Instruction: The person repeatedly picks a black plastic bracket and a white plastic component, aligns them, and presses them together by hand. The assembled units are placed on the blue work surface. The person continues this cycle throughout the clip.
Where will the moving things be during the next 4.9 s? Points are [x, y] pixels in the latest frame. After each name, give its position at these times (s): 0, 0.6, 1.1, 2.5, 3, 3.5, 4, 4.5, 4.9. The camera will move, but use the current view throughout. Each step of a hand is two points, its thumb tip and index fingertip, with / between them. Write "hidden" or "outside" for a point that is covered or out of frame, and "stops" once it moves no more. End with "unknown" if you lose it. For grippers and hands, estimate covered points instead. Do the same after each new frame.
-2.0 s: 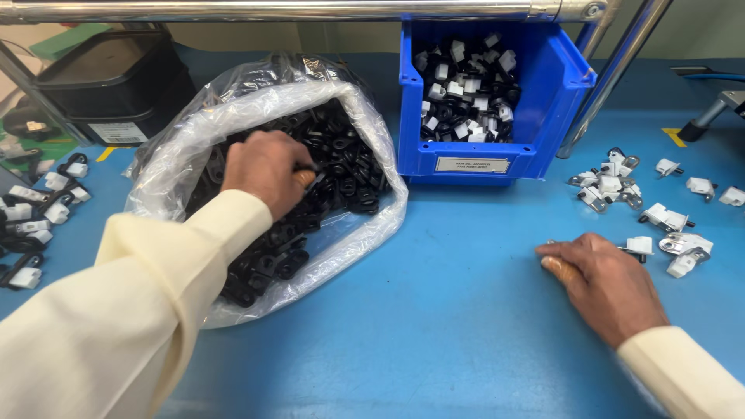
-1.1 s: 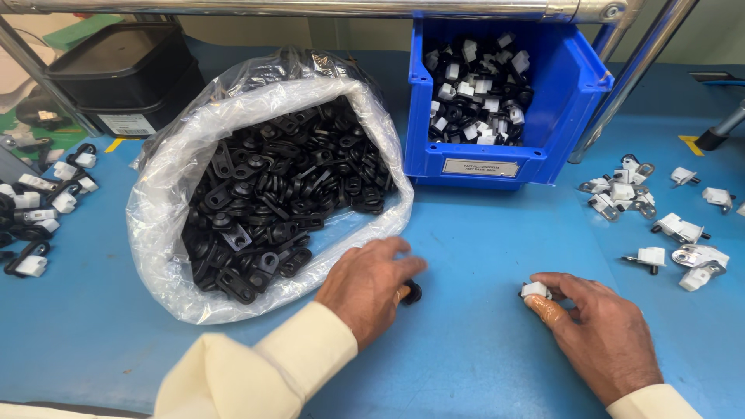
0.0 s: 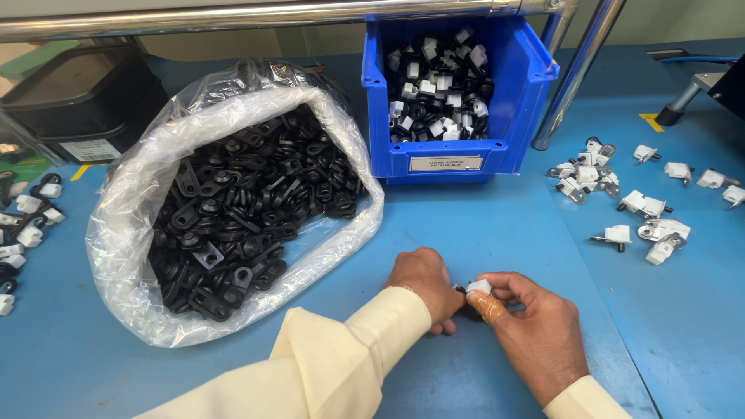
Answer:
black plastic bracket: [463, 303] [463, 309] [464, 312] [487, 310] hidden hidden hidden [472, 290] [479, 300]
white plastic component with metal tab: [478, 289] [469, 288] [466, 288] [491, 289] [492, 297] [486, 300] [488, 291] [481, 282] [479, 278]
left hand: [460, 299]/[444, 295] [460, 303]/[447, 306] [452, 307]/[441, 312] [477, 306]/[461, 306] [480, 313]/[462, 298] [471, 303]/[458, 319] [476, 301]/[468, 295] [468, 308]/[466, 310] [467, 287]/[472, 301]
right hand: [474, 294]/[480, 281] [467, 292]/[472, 280] [465, 297]/[468, 281] [487, 292]/[489, 288] [487, 307]/[489, 281] [482, 312]/[484, 287] [486, 299]/[487, 278] [492, 290]/[476, 270] [478, 281]/[471, 268]

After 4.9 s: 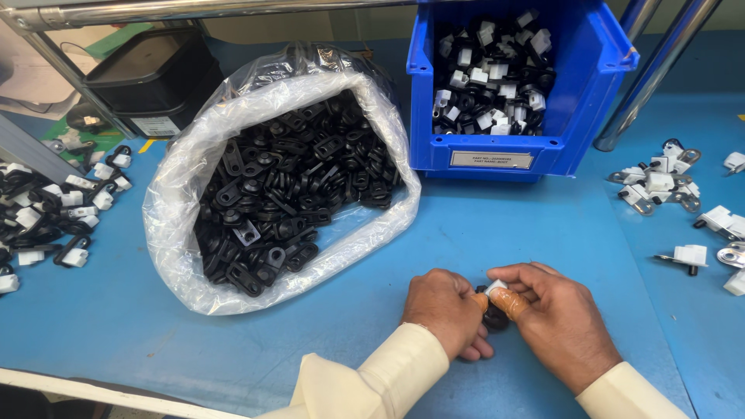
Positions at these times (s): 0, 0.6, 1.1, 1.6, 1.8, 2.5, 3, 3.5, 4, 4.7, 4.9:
black plastic bracket: [492, 312] [477, 300] [481, 313] [477, 303] [476, 299] [481, 291] [474, 286] [477, 286] [462, 285] [475, 286] [469, 286]
white plastic component with metal tab: [496, 290] [489, 289] [487, 289] [486, 286] [486, 289] [493, 290] [485, 285] [487, 291] [469, 282] [478, 283] [471, 281]
left hand: [482, 297]/[485, 312] [494, 316]/[479, 296] [472, 307]/[461, 321] [480, 303]/[468, 295] [474, 310]/[458, 293] [481, 311]/[471, 290] [486, 294]/[481, 309] [492, 301]/[490, 322] [471, 299]/[456, 267] [484, 301]/[477, 274] [478, 298]/[468, 271]
right hand: [495, 292]/[491, 277] [485, 288]/[488, 288] [480, 293]/[483, 283] [475, 292]/[488, 290] [479, 291]/[486, 291] [498, 272]/[499, 281] [492, 276]/[490, 285] [488, 274]/[493, 283] [501, 272]/[487, 293] [504, 285]/[492, 291] [497, 312]/[491, 287]

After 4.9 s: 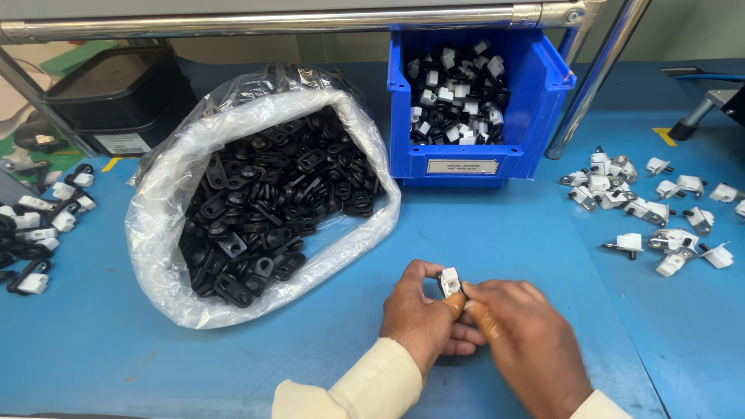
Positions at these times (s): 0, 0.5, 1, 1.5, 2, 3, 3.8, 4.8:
black plastic bracket: [449, 286] [464, 280] [468, 301] [452, 291] [439, 285] [450, 309] [471, 297] [471, 306]
white plastic component with metal tab: [451, 282] [466, 281] [469, 297] [457, 288] [443, 282] [448, 318] [472, 298] [476, 307]
left hand: [458, 297]/[446, 273] [472, 300]/[460, 272] [471, 311]/[467, 285] [457, 305]/[449, 278] [450, 297]/[436, 275] [428, 314]/[436, 318] [470, 306]/[464, 313] [486, 311]/[469, 314]
right hand: [477, 308]/[469, 285] [493, 295]/[481, 303] [488, 307]/[484, 283] [485, 305]/[470, 308] [474, 296]/[464, 299] [463, 316]/[459, 321] [500, 307]/[483, 315] [493, 294]/[483, 302]

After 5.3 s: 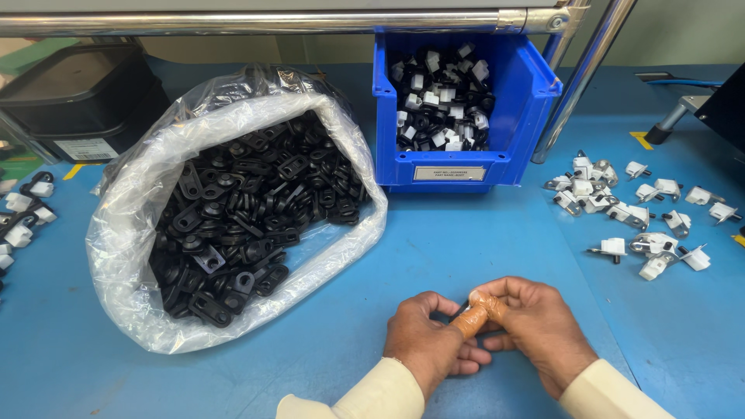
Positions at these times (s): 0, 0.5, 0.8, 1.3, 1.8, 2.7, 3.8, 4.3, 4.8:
black plastic bracket: [461, 311] [474, 305] [481, 302] hidden hidden [472, 309] hidden hidden hidden
white plastic component with metal tab: [468, 306] [477, 304] [483, 303] hidden hidden [477, 305] hidden hidden hidden
white plastic component with metal tab: [612, 247] [612, 247] [612, 247] [612, 247] [612, 247] [612, 247] [614, 250] [643, 268] [644, 281]
left hand: [476, 310]/[461, 312] [475, 302]/[464, 315] [470, 303]/[466, 313] [482, 305]/[470, 311] [482, 303]/[473, 309] [476, 322]/[471, 305] [313, 246]/[315, 240] [295, 171]/[274, 156] [287, 177]/[281, 165]
right hand: [476, 289]/[470, 300] [487, 291]/[472, 294] [497, 331]/[481, 301] [496, 293]/[494, 298] [496, 322]/[493, 300] [497, 309]/[487, 302] [606, 260]/[603, 246] [625, 274]/[636, 251] [629, 286]/[634, 269]

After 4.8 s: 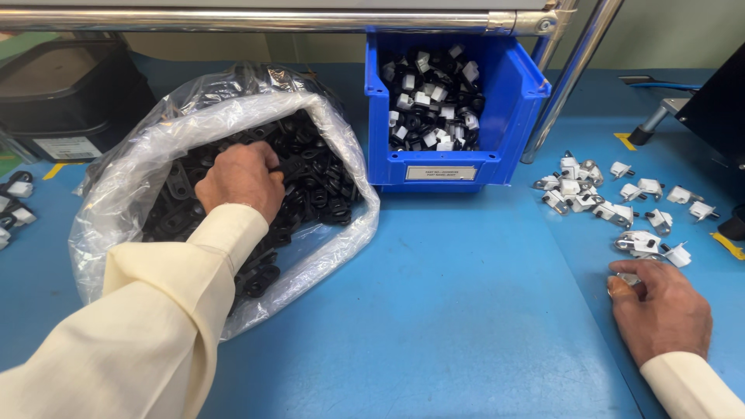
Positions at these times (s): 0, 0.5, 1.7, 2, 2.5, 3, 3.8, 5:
black plastic bracket: [291, 170] [423, 280] [472, 297] [471, 297] [475, 299] [491, 311] [476, 301] hidden
white plastic component with metal tab: [626, 279] [601, 275] [492, 298] [487, 296] [490, 290] [493, 292] [489, 296] [496, 300]
left hand: [278, 178]/[271, 166] [404, 274]/[416, 266] [476, 307]/[465, 284] [470, 308]/[460, 296] [488, 311]/[465, 319] [484, 305]/[470, 311] [462, 305]/[467, 320] [480, 302]/[460, 310]
right hand: [612, 284]/[617, 268] [594, 279]/[610, 253] [489, 308]/[495, 283] [483, 307]/[491, 279] [488, 297]/[489, 283] [492, 292]/[491, 287] [483, 306]/[486, 285] [484, 310]/[480, 286]

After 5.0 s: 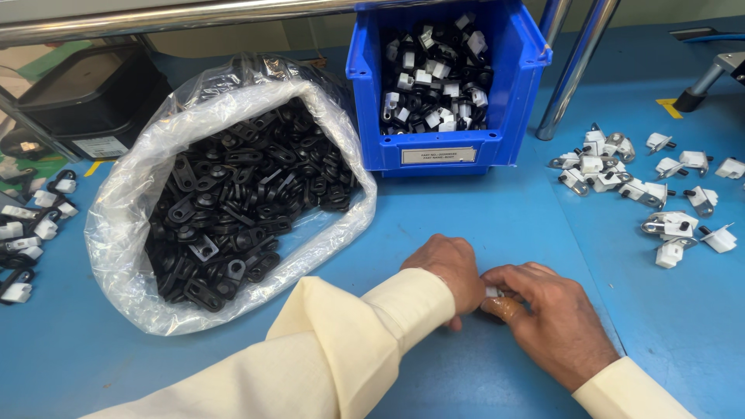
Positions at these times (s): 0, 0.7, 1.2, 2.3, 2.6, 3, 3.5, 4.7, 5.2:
black plastic bracket: hidden [474, 289] [483, 305] [478, 292] [477, 287] [474, 286] [471, 286] [470, 294] [471, 288]
white plastic component with metal tab: [492, 292] [486, 282] [484, 282] [491, 290] [491, 285] [497, 303] [484, 281] [473, 295] [472, 284]
left hand: [480, 294]/[459, 301] [480, 315]/[468, 311] [475, 293]/[471, 307] [488, 314]/[484, 283] [492, 306]/[480, 317] [507, 320]/[489, 324] [488, 304]/[476, 308] [479, 312]/[472, 282] [476, 303]/[466, 268]
right hand: [485, 302]/[483, 276] [489, 287]/[487, 271] [486, 281]/[483, 269] [489, 272]/[492, 286] [490, 273]/[492, 287] [501, 282]/[500, 290] [479, 274]/[488, 279] [499, 297]/[487, 292] [507, 291]/[489, 302]

